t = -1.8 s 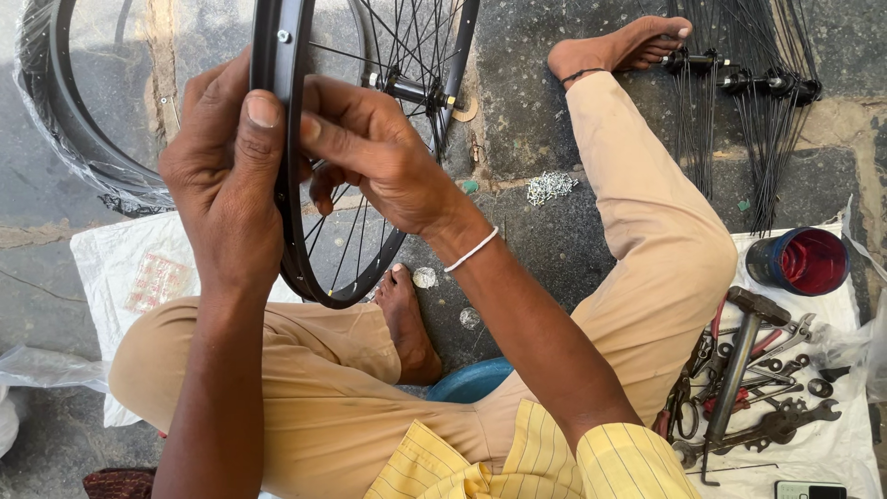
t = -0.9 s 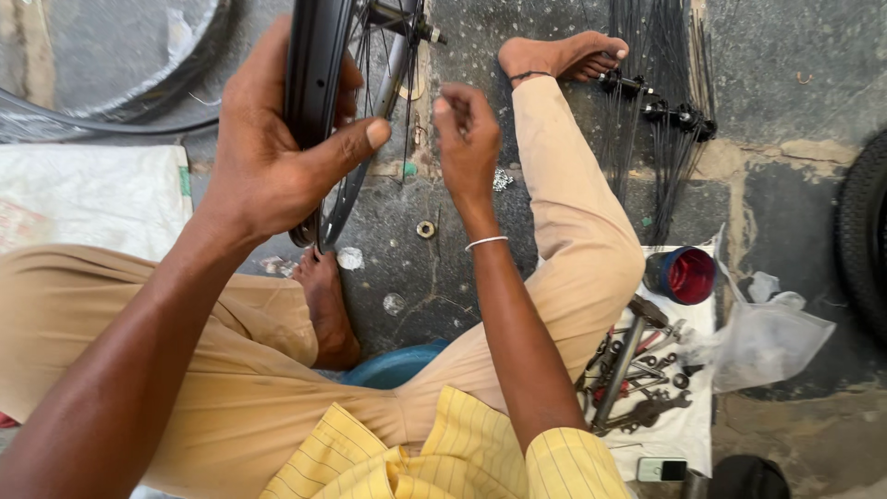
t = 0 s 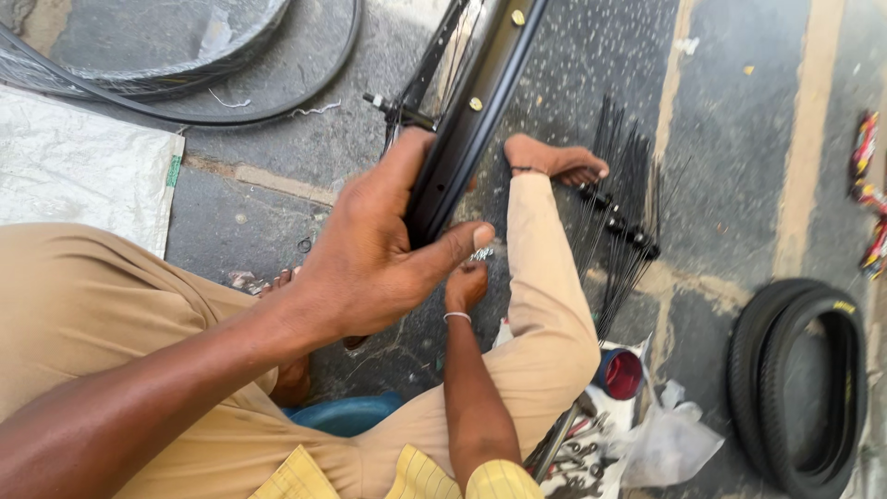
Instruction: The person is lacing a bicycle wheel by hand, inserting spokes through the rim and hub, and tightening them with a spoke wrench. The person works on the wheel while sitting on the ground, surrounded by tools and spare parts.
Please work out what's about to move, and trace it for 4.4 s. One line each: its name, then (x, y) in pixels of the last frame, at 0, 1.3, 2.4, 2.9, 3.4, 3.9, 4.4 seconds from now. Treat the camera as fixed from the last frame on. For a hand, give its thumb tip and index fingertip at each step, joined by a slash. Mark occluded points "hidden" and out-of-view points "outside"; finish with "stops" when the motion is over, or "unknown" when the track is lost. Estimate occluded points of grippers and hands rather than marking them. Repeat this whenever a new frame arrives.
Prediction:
black spoked bicycle wheel: (443, 125) (416, 128) (435, 77) (441, 77) (440, 75) (424, 147) (421, 133)
left hand: (484, 229)/(460, 177) (512, 224)/(478, 183) (449, 117)/(452, 57) (451, 125)/(456, 60) (453, 127)/(456, 61) (455, 120)/(489, 63) (488, 111)/(494, 55)
right hand: (463, 257)/(468, 261) (495, 191)/(508, 120) (491, 118)/(460, 89) (487, 144)/(472, 102) (464, 164)/(443, 120) outside outside

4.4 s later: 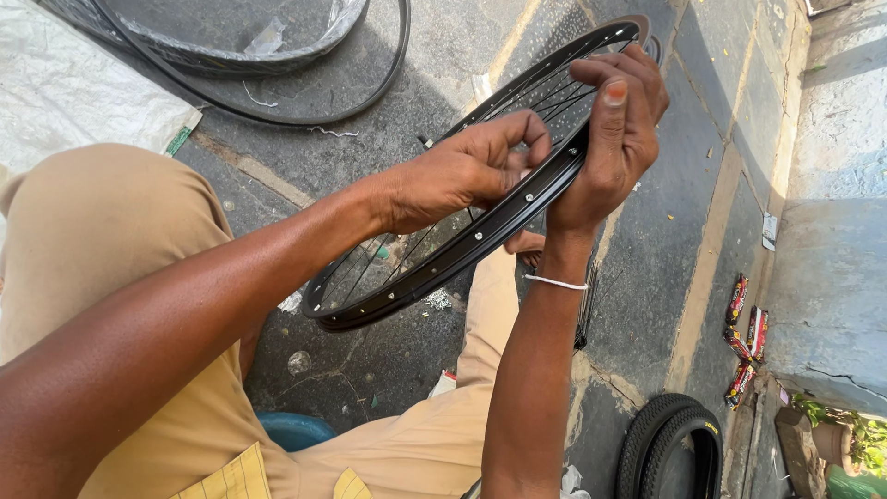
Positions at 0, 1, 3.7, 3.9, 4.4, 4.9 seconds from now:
black spoked bicycle wheel: (471, 187) (476, 188) (439, 161) (486, 182) (435, 132) (424, 116)
left hand: (530, 188)/(546, 151) (523, 195)/(549, 160) (452, 205)/(439, 164) (464, 232)/(457, 193) (471, 238)/(455, 180) (466, 223)/(444, 170)
right hand: (619, 90)/(572, 78) (613, 94)/(571, 77) (472, 157)/(469, 158) (413, 198)/(403, 202) (408, 160)/(401, 174) (415, 151)/(409, 159)

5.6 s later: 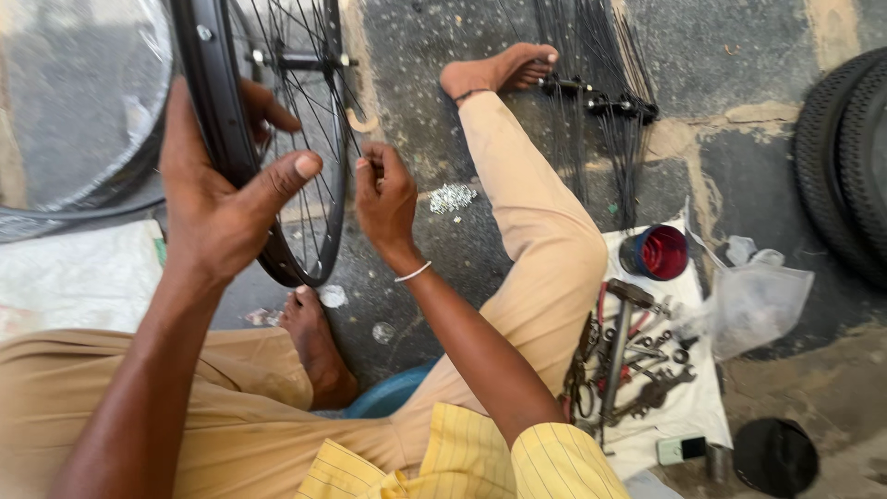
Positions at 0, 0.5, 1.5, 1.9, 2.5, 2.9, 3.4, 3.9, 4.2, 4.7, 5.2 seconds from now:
black spoked bicycle wheel: (270, 90) (253, 96) (258, 75) (231, 75) (215, 55) (179, 98) (234, 101) (250, 102) (249, 109) (246, 106) (270, 128)
small silver spoke nipple: hidden hidden (395, 91) (282, 117) hidden hidden hidden hidden hidden hidden hidden
left hand: (319, 162)/(259, 103) (314, 155)/(251, 79) (346, 140)/(302, 126) (341, 124)/(304, 113) (260, 83)/(255, 76) (137, 81)/(138, 14) (92, 101)/(109, 44) (86, 96)/(94, 38) (95, 101)/(101, 44) (95, 101)/(104, 46) (247, 104)/(226, 116)
right hand: (365, 163)/(370, 149) (453, 215)/(461, 210) (403, 92)/(392, 73) (297, 115)/(243, 44) (317, 72)/(310, 68) (279, 165)/(262, 91) (186, 109)/(176, 133) (174, 120)/(142, 97) (165, 108)/(134, 126) (163, 108)/(139, 125) (443, 136)/(439, 135)

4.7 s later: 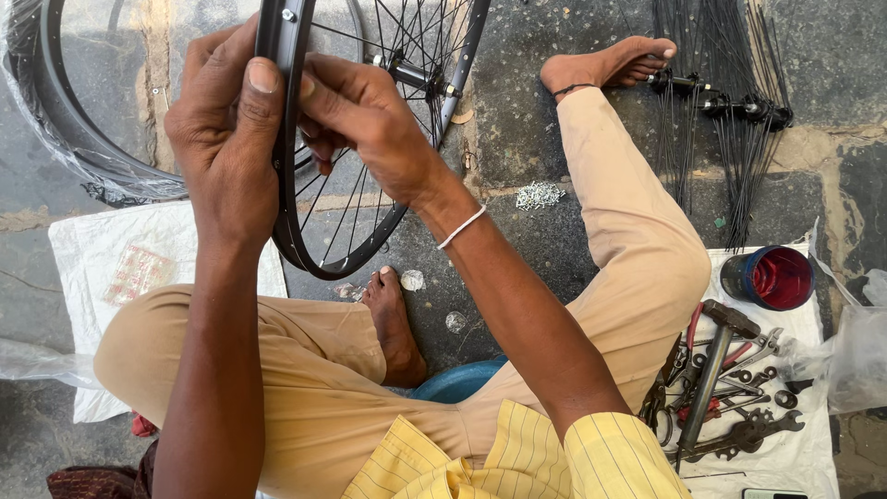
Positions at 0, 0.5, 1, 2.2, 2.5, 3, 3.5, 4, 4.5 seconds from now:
black spoked bicycle wheel: (377, 90) (385, 113) (380, 80) (373, 69) (379, 62) (367, 44) (371, 78) (369, 84) (366, 88)
left hand: (263, 80)/(272, 32) (369, 90)/(348, 100) (374, 84)/(346, 82) (452, 162)/(432, 95) (457, 142)/(441, 99) (320, 88)/(328, 45) (234, 70)/(235, 31) (220, 69)/(226, 34) (221, 73)/(225, 35)
right hand: (309, 88)/(287, 103) (539, 131)/(535, 130) (527, 214)/(538, 212) (418, 75)/(389, 6) (445, 36)/outside (377, 108)/(346, 73) (277, 102)/(257, 80) (275, 87)/(254, 100) (276, 92)/(248, 89)

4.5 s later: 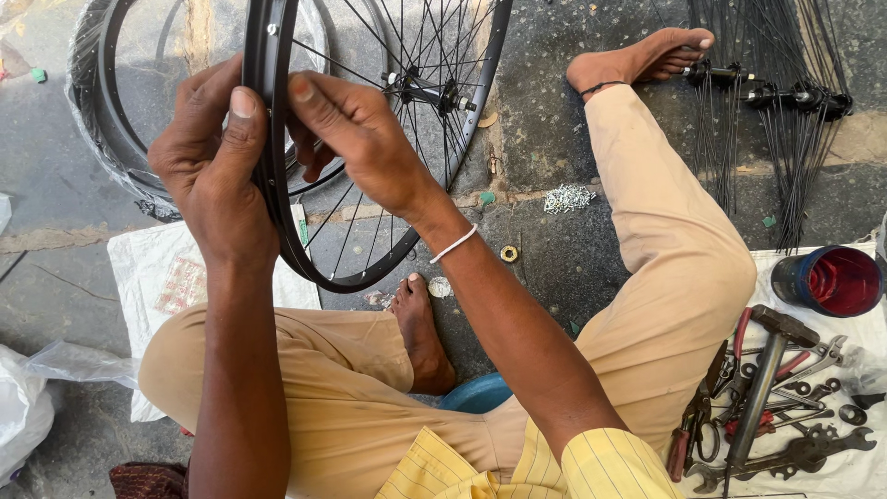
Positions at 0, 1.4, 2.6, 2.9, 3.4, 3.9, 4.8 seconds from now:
black spoked bicycle wheel: (385, 104) (403, 86) (402, 87) (395, 89) (400, 103) (388, 123) (411, 98)
left hand: (246, 99)/(251, 62) (397, 112)/(356, 56) (424, 158)/(377, 87) (415, 154)/(369, 86) (422, 165)/(377, 113) (430, 167)/(373, 141) (471, 180)/(430, 148)
right hand: (299, 113)/(273, 112) (474, 180)/(474, 176) (445, 113)/(457, 124) (458, 150)/(470, 148) (450, 148)/(456, 116) (543, 211)/(557, 213) (543, 91)/(532, 83)

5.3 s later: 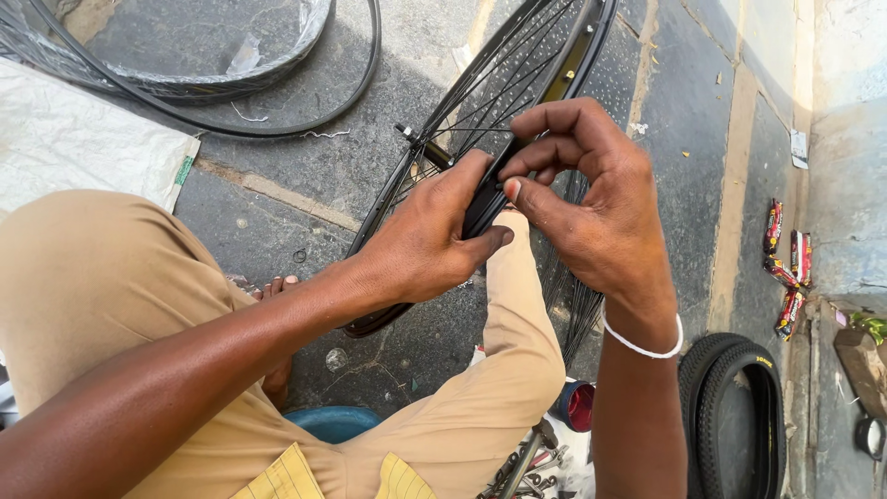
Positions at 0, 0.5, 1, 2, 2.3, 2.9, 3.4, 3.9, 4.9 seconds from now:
black spoked bicycle wheel: (485, 150) (482, 151) (479, 151) (479, 139) (408, 187) (427, 173) (458, 162) (452, 153) (449, 153)
round metal spoke wrench: (394, 298) (394, 298) (394, 298) (394, 298) (394, 298) (376, 300) (439, 161) (403, 131) (379, 138)
left hand: (510, 238)/(484, 199) (509, 242)/(488, 198) (512, 239)/(495, 192) (487, 155)/(497, 113) (419, 122)/(417, 156) (385, 85)/(374, 116) (394, 92)/(385, 86) (382, 85)/(374, 60) (372, 82)/(346, 105)
right hand: (510, 182)/(522, 125) (509, 188)/(518, 126) (506, 187)/(521, 143) (479, 190)/(478, 135) (442, 218)/(443, 211) (375, 284)/(377, 289) (379, 160)/(425, 137) (370, 143)/(376, 97) (334, 142)/(363, 93)

